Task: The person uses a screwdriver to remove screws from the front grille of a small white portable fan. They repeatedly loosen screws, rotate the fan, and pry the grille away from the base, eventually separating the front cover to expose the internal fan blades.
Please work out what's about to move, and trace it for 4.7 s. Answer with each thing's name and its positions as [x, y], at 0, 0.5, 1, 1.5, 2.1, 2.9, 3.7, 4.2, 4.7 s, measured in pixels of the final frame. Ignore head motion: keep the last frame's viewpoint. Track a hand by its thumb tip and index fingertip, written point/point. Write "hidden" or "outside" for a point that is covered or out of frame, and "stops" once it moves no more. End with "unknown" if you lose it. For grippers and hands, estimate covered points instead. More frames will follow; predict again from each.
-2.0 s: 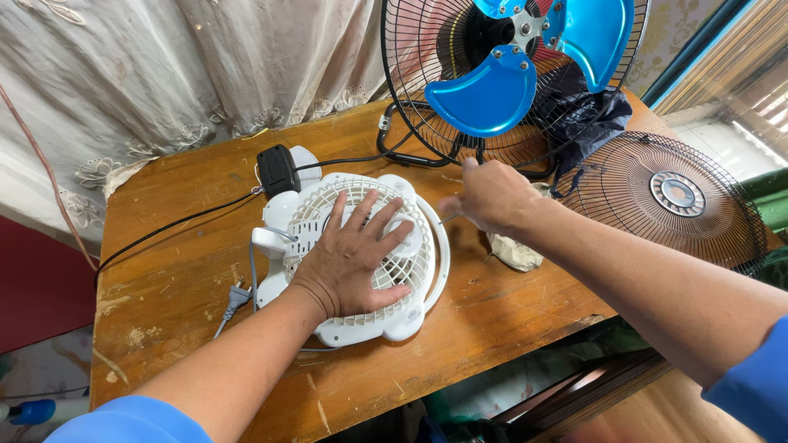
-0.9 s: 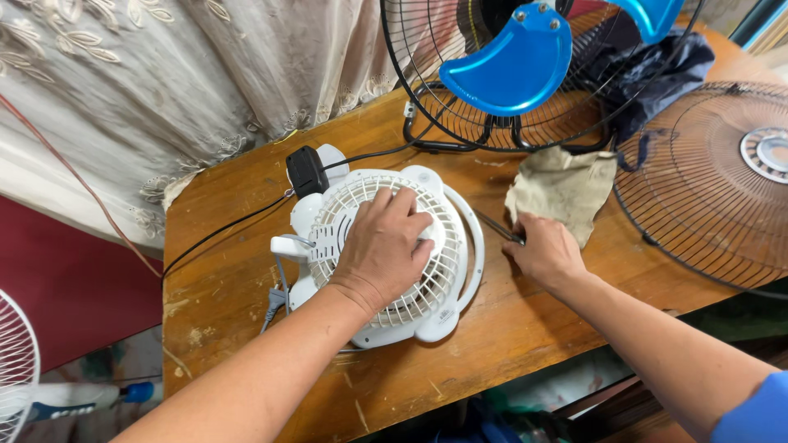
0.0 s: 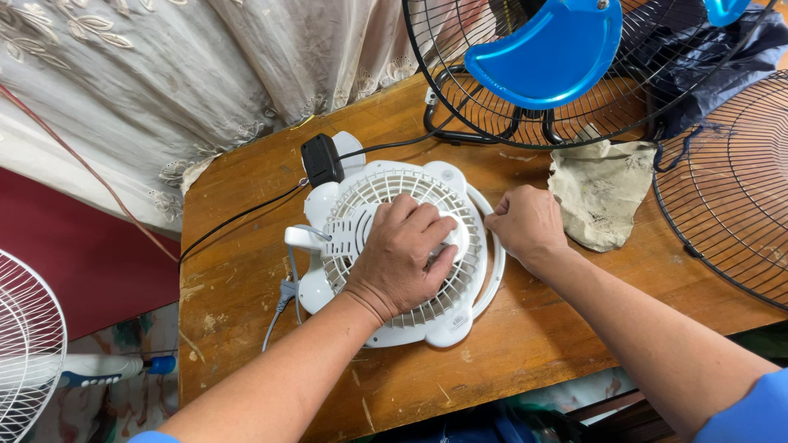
small white portable fan: [396, 255] [403, 252] [410, 250] [398, 239] [373, 220] [371, 238] [370, 258] [349, 264] [346, 266]
black-handled screwdriver: [542, 277] [544, 296] [544, 296] [544, 296] [544, 296] [544, 296] [570, 247] [503, 275] [490, 273]
left hand: [454, 250]/[453, 230] [467, 254]/[460, 228] [436, 201]/[434, 200] [450, 243]/[436, 174] [469, 222]/[440, 210] [479, 219]/[458, 233] [415, 220]/[368, 173] [417, 221]/[367, 181] [414, 220]/[363, 183]
right hand: [488, 221]/[500, 224] [497, 215]/[508, 212] [507, 217]/[492, 228] [500, 196]/[487, 204] [477, 179]/[457, 180] [478, 199]/[464, 204] [568, 235]/[582, 220] [535, 275]/[507, 292] [502, 258]/[500, 285]

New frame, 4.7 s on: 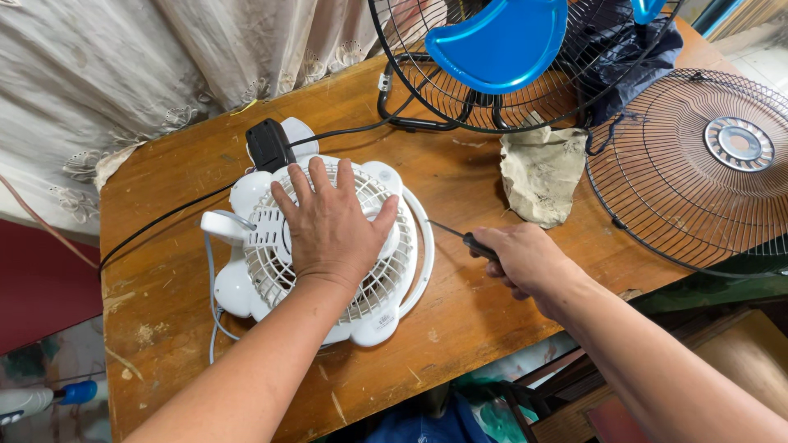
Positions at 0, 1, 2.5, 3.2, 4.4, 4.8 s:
small white portable fan: [325, 250] [322, 252] [315, 255] [318, 261] [340, 246] [342, 246]
black-handled screwdriver: [474, 244] [471, 243] [435, 228] [471, 205] [458, 198] [441, 175]
left hand: [394, 199]/[339, 163] [393, 198]/[338, 163] [389, 202]/[335, 168] [391, 205]/[335, 168] [406, 264]/[399, 209] [409, 268]/[400, 210]
right hand: [478, 232]/[476, 258] [475, 231]/[472, 254] [443, 205]/[434, 181] [468, 227]/[483, 221] [458, 204]/[462, 206] [434, 170]/[448, 188]

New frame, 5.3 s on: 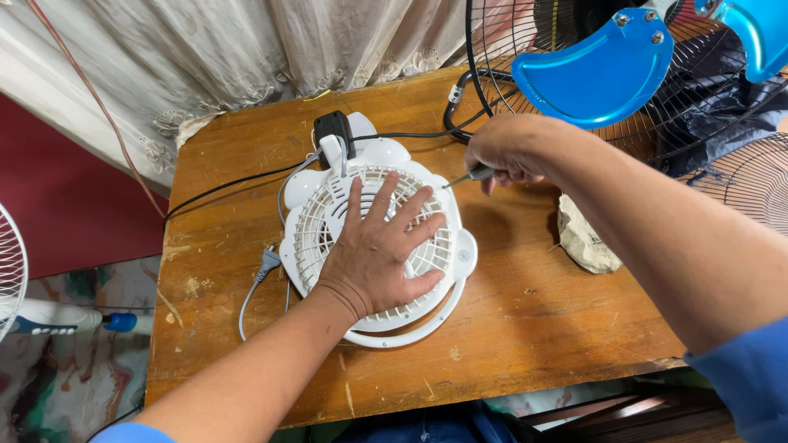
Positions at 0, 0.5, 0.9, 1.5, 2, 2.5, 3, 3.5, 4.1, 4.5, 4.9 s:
black-handled screwdriver: [474, 175] [459, 158] [449, 152] [452, 164] [448, 162] [453, 164] [451, 175] [536, 240] [529, 244] stops
left hand: [439, 277]/[439, 223] [440, 278]/[438, 219] [440, 276]/[439, 218] [441, 277]/[438, 217] [443, 279]/[440, 219] [441, 279]/[438, 219] [439, 277]/[436, 219] [411, 239]/[383, 179] [449, 318]/[439, 316] [462, 314]/[448, 308] [468, 312]/[454, 305]
right hand: [474, 171]/[484, 191] [449, 177]/[456, 150] [453, 148]/[425, 120] [454, 152]/[432, 132] [446, 161]/[422, 143] [453, 153]/[432, 133] [452, 169]/[436, 138] [552, 249]/[564, 242] [467, 274]/[458, 279] [465, 270]/[452, 271] [469, 267]/[456, 263]

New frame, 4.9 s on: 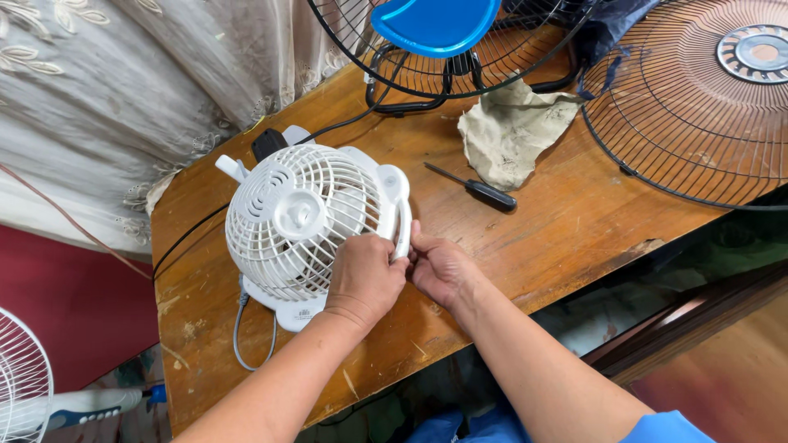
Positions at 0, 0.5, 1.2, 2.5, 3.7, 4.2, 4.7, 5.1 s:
small white portable fan: [314, 226] [315, 220] [317, 209] [312, 240] [312, 241] [263, 217] [269, 203] [261, 200]
left hand: [407, 258]/[394, 257] [407, 256]/[394, 259] [406, 272]/[397, 249] [326, 332]/[310, 340] [329, 324]/[336, 325] [298, 284]/[319, 279] [279, 246]/[296, 256] [281, 243]/[284, 240]
right hand: [416, 222]/[404, 223] [416, 218]/[399, 227] [419, 208]/[402, 212] [427, 228]/[417, 226] [392, 328]/[386, 308] [310, 281]/[321, 270] [300, 252]/[317, 239] [294, 259]/[296, 244]

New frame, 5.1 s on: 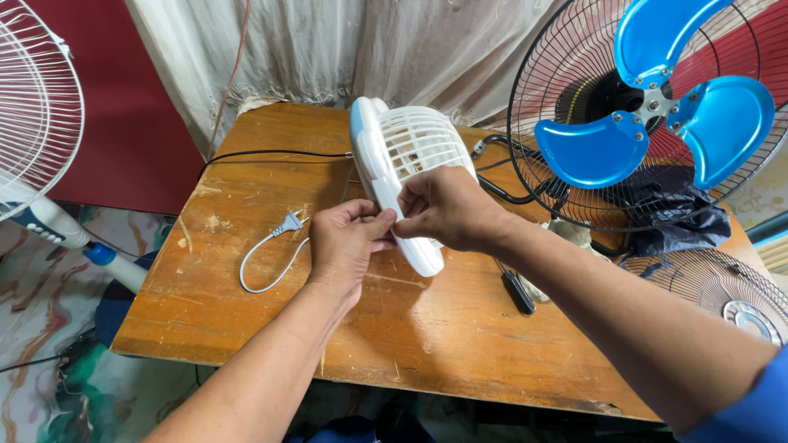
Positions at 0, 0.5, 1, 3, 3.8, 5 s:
small white portable fan: [409, 172] [419, 166] [427, 195] [340, 197] [353, 211] [348, 217]
left hand: [392, 212]/[393, 211] [397, 181]/[396, 182] [403, 228]/[416, 210] [238, 227]/[256, 224] [299, 284]/[295, 272] [315, 299]/[312, 301]
right hand: [395, 230]/[402, 221] [399, 211]/[418, 206] [441, 221]/[430, 225] [578, 269]/[579, 261] [522, 298]/[542, 297] [394, 299]/[397, 294]

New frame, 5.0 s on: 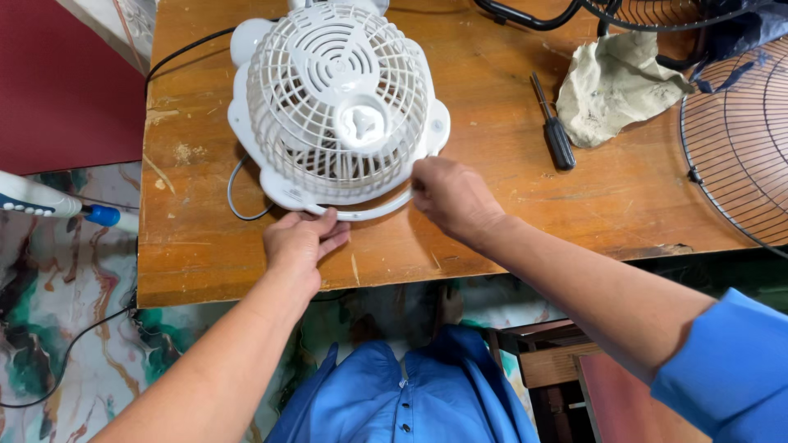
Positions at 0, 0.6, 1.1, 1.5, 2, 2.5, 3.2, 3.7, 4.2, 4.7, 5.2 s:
small white portable fan: [337, 108] [343, 111] [327, 110] [319, 118] [312, 120] [311, 119] [311, 118] [312, 122] stops
black-handled screwdriver: [552, 123] [552, 123] [541, 133] [518, 211] [497, 169] [485, 160] [462, 131] [454, 134] [448, 135] [456, 120] [487, 132]
left hand: [332, 211]/[330, 213] [292, 173]/[294, 173] [339, 197]/[329, 201] [416, 183]/[418, 177] [402, 189]/[412, 156] [410, 181]/[417, 161] [408, 185]/[416, 158] [408, 196]/[416, 158] stops
right hand: [416, 189]/[418, 183] [528, 144]/[543, 119] [532, 146]/[555, 150] [503, 206]/[503, 226] [477, 181]/[477, 204] [469, 171]/[466, 194] [446, 145]/[456, 138] [446, 131]/[431, 79] [429, 129]/[420, 73] [449, 107]/[430, 57] [464, 144]/[505, 148]

